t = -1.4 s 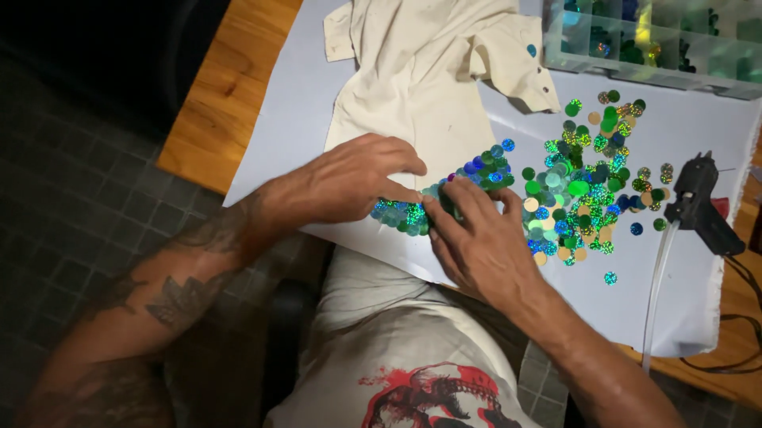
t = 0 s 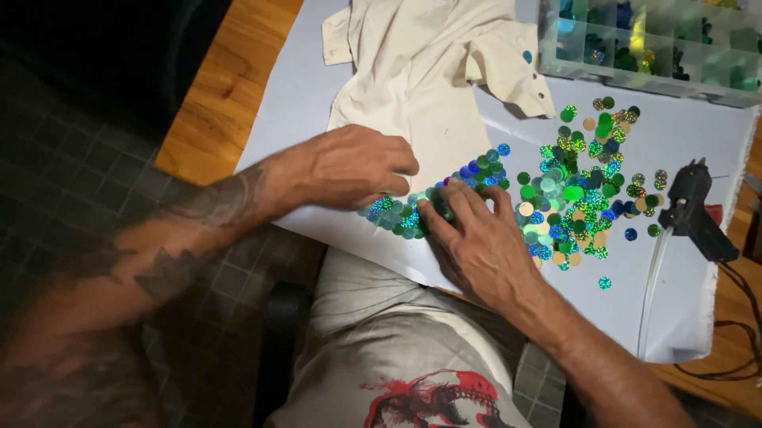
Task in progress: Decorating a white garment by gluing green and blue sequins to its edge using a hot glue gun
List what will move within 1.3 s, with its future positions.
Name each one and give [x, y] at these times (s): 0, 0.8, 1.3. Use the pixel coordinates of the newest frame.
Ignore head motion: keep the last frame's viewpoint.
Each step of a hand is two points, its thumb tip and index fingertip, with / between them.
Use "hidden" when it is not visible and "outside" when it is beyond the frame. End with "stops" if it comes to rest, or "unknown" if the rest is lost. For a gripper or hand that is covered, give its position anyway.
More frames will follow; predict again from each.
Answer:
left hand: [386, 183]/[393, 190] [415, 188]/[418, 183] [420, 206]/[442, 203]
right hand: [432, 233]/[422, 205] [513, 195]/[495, 165] [470, 211]/[453, 182]

